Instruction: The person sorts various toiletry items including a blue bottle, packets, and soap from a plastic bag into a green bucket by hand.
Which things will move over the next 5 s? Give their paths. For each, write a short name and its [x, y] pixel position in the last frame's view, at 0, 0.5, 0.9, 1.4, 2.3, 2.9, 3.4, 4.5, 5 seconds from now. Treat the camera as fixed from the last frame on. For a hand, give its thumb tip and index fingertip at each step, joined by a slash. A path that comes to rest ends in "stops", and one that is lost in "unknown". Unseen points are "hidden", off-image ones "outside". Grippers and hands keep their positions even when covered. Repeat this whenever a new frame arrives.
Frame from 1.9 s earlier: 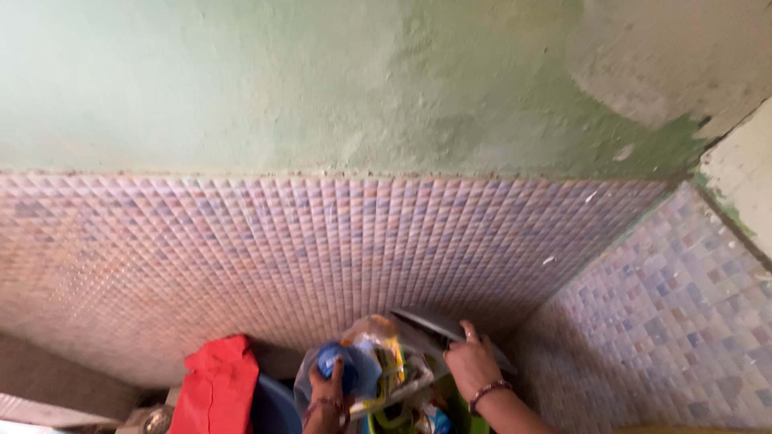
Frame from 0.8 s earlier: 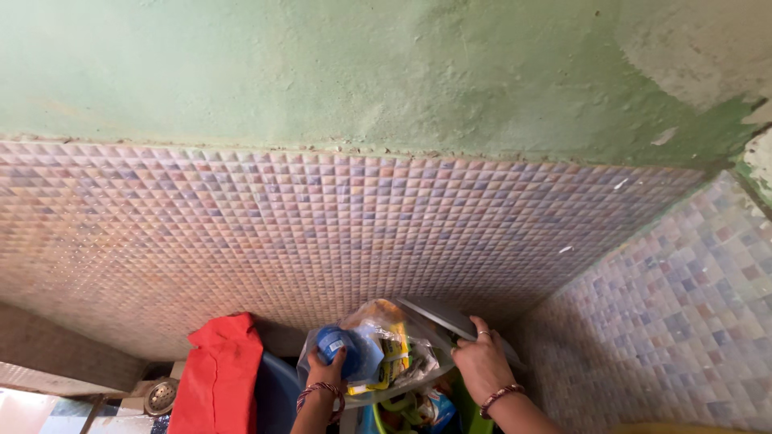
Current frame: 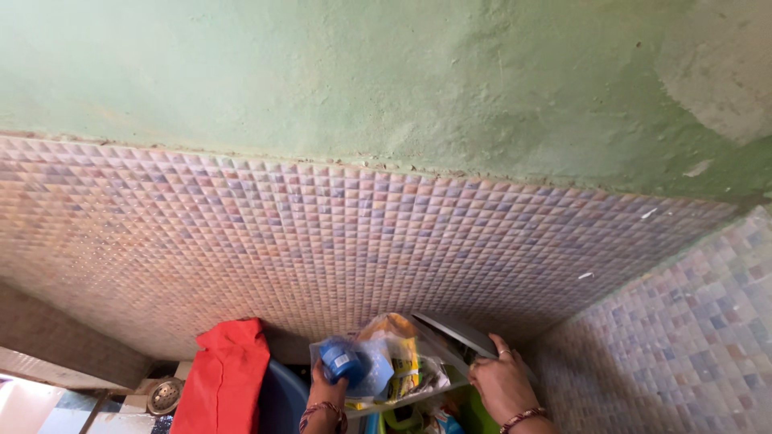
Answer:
clear plastic bag of packets: [388, 365] [387, 363] [393, 362] [396, 360] [398, 363] [395, 364] [397, 366] [402, 378] [405, 385]
small blue bottle: [343, 362] [335, 371] [345, 353] [375, 335] [386, 339] [404, 343] [438, 360] [449, 376] [450, 376]
left hand: [346, 376]/[316, 354] [336, 403]/[317, 381] [339, 371]/[319, 354] [376, 356]/[348, 329] [352, 356]/[350, 346] [364, 356]/[377, 329] [360, 347]/[359, 318] [351, 416]/[360, 372] [326, 424]/[318, 376]
right hand: [476, 381]/[472, 381] [480, 379]/[476, 381] [480, 378]/[475, 379] [473, 370]/[470, 370] [478, 346]/[477, 346] [476, 333]/[483, 340] [475, 348]/[475, 346] [482, 334]/[463, 314] [482, 334]/[465, 331]

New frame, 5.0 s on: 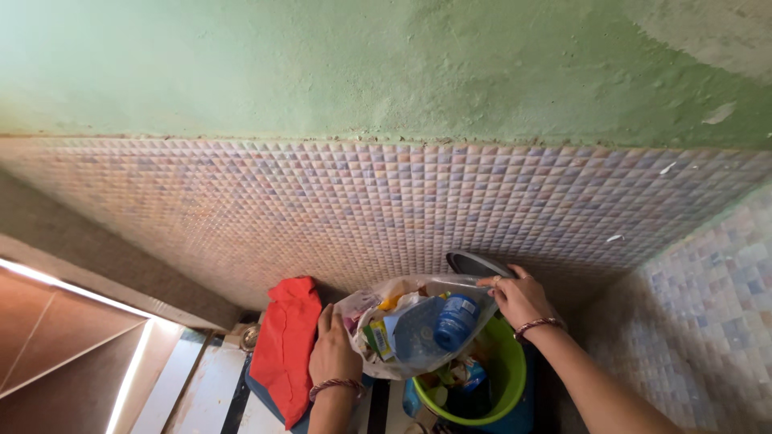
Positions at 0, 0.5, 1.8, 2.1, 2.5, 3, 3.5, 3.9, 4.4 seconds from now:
clear plastic bag of packets: [413, 325] [428, 308] [446, 299] [445, 304] [438, 298] [433, 296] [435, 298] [432, 308] [434, 305]
small blue bottle: [456, 322] [466, 316] [493, 291] [491, 288] [483, 285] [476, 284] [483, 276] [454, 299] [446, 303]
left hand: [340, 348]/[336, 310] [376, 320]/[359, 276] [391, 315]/[380, 275] [373, 325]/[362, 297] [368, 318]/[350, 277] [439, 279]/[451, 256] [498, 298]/[474, 244] [443, 311]/[443, 273] [440, 302]/[445, 280]
right hand: [495, 287]/[479, 284] [504, 289]/[480, 282] [510, 258]/[500, 237] [496, 263]/[500, 226] [497, 258]/[499, 219] [493, 269]/[495, 219] [495, 274]/[493, 219] [491, 273]/[493, 217] [491, 277]/[489, 223]

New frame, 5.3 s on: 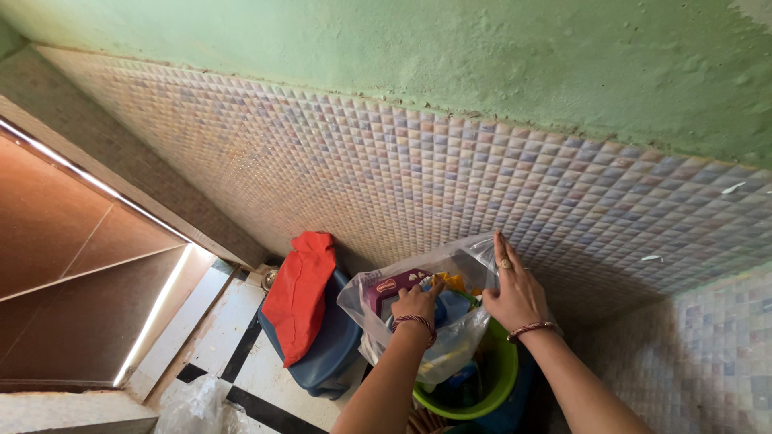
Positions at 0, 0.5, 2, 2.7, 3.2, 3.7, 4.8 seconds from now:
clear plastic bag of packets: [422, 307] [422, 310] [427, 311] [424, 312] [433, 266] [429, 267] [426, 273]
small blue bottle: [435, 307] [427, 297] [418, 285] [430, 287] [438, 254] [436, 257] [433, 275]
left hand: [422, 314]/[442, 282] [418, 315]/[425, 274] [405, 305]/[418, 260] [413, 329]/[424, 330] [410, 275]/[417, 270] [388, 277]/[390, 276] [430, 378]/[443, 378]
right hand: [493, 289]/[501, 230] [484, 288]/[502, 232] [489, 294]/[494, 236] [486, 276]/[497, 236] [496, 270]/[524, 229] [491, 276]/[517, 232] [490, 287]/[516, 245]

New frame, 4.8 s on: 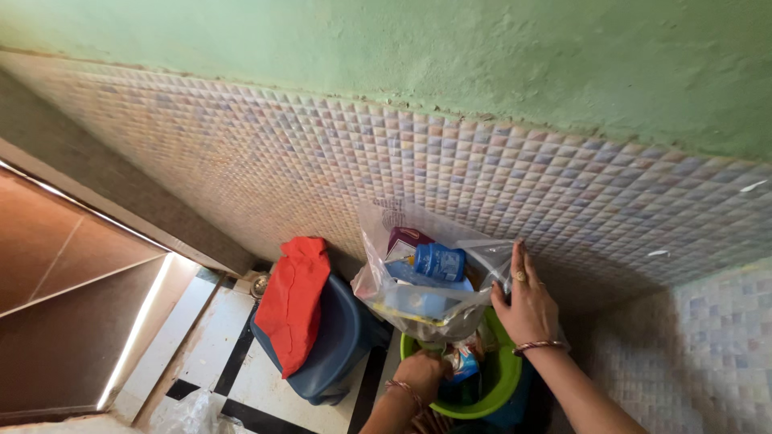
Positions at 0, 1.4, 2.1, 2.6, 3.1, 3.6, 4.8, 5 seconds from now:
clear plastic bag of packets: [428, 275] [411, 271] [410, 283] [413, 293] [410, 297] [409, 293] [415, 288] [415, 288]
white bottle with teal cap: hidden hidden [446, 358] [389, 280] [411, 306] [413, 296] stops
left hand: [435, 379]/[449, 378] [437, 390]/[442, 378] [422, 364]/[429, 358] [359, 317]/[368, 296] [385, 312]/[385, 278] [400, 323]/[408, 304] [393, 327]/[412, 308] [394, 329]/[412, 313]
right hand: [495, 284]/[521, 240] [480, 292]/[506, 248] [483, 303]/[509, 256] [478, 320]/[514, 265] [474, 324]/[514, 272] [478, 321]/[517, 272] [484, 294]/[520, 269] [483, 296]/[520, 266]

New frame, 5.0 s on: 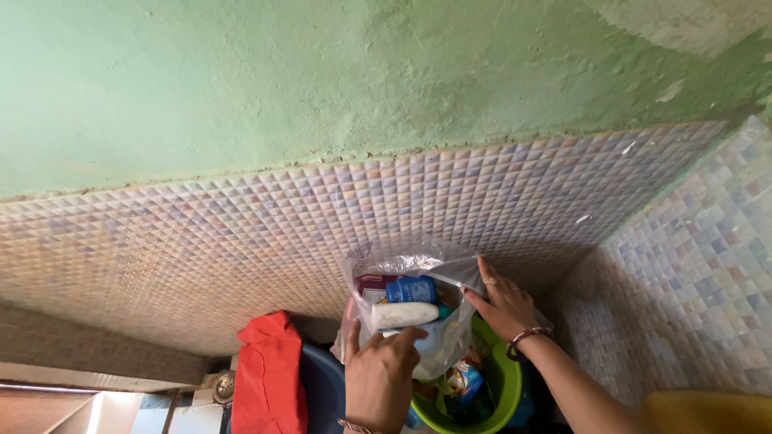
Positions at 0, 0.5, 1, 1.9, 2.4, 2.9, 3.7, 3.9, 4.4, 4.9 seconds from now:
clear plastic bag of packets: [410, 311] [412, 308] [406, 310] [395, 319] [392, 318] [393, 316] [395, 319] [396, 319] [399, 317] [403, 321]
blue detergent pouch: [464, 381] [464, 381] [464, 381] [464, 381] hidden hidden [492, 373] [500, 376] [513, 373] [505, 380]
left hand: [414, 353]/[423, 332] [344, 316]/[340, 288] [390, 323]/[384, 296] [465, 394]/[463, 387] [470, 386]/[465, 367] [477, 393]/[464, 362] [498, 406]/[469, 374] [497, 407]/[471, 373] [492, 378]/[474, 365] [443, 369]/[452, 370]
right hand: [465, 294]/[482, 257] [464, 301]/[485, 256] [462, 303]/[482, 257] [463, 315]/[479, 261] [461, 314]/[477, 259] [461, 312]/[476, 257] [461, 315]/[477, 260] stops

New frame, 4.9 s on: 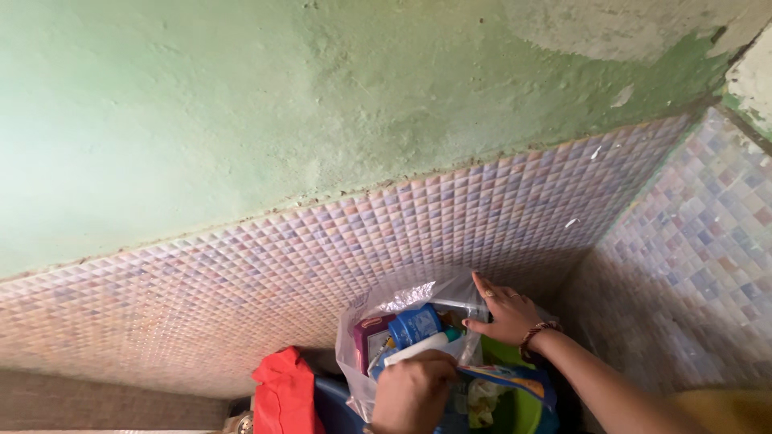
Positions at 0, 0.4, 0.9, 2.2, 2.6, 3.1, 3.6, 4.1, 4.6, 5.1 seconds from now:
clear plastic bag of packets: [408, 338] [420, 328] [423, 375] [443, 366] [436, 367] [439, 363] [442, 370] [442, 369] [439, 375] [442, 368]
blue detergent pouch: [504, 388] [451, 381] [383, 317] [432, 341] [410, 344] [410, 337] [406, 350] [420, 360] [416, 359] [416, 354]
left hand: [443, 383]/[452, 382] [365, 370]/[372, 370] [296, 327]/[309, 303] [405, 359]/[377, 345] [372, 348]/[344, 341] [371, 333]/[359, 337] [395, 393]/[360, 340] [399, 421]/[387, 359] [363, 395]/[378, 375] [377, 391]/[382, 369]
right hand: [469, 326]/[477, 272] [473, 330]/[482, 276] [473, 346]/[479, 279] [480, 343]/[477, 264] [481, 364]/[473, 267] [488, 369]/[480, 267] [478, 362]/[481, 263] [479, 364]/[480, 267] [484, 340]/[479, 265] [491, 305]/[467, 289]

